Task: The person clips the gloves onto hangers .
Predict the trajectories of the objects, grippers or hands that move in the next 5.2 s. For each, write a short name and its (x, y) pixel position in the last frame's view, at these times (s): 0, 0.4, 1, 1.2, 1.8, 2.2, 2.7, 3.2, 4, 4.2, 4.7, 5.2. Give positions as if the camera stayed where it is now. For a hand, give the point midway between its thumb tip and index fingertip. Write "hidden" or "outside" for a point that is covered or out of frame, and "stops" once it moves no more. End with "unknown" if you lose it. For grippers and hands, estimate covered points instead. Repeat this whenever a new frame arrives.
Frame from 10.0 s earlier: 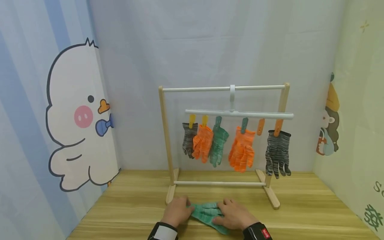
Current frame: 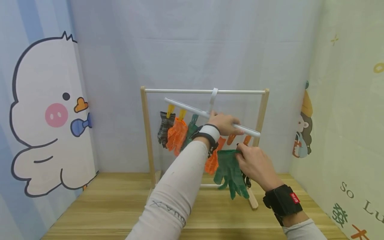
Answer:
green glove: (230, 171) (230, 171) (230, 170) (230, 169) (230, 167) (230, 167) (228, 167) (228, 166) (224, 167) (223, 166) (225, 165) (226, 163)
right hand: (232, 152) (232, 150) (233, 150) (233, 150) (232, 148) (232, 148) (232, 147) (230, 145) (227, 147) (226, 145) (227, 144) (230, 143)

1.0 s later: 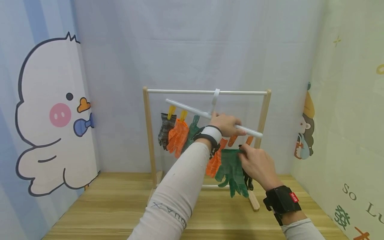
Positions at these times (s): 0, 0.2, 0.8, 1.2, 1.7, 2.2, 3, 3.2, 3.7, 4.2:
green glove: (231, 171) (231, 170) (231, 168) (231, 168) (229, 168) (229, 167) (225, 168) (224, 166) (226, 165) (227, 164)
right hand: (234, 151) (234, 151) (233, 149) (233, 149) (233, 148) (232, 146) (228, 147) (227, 146) (228, 145) (231, 144)

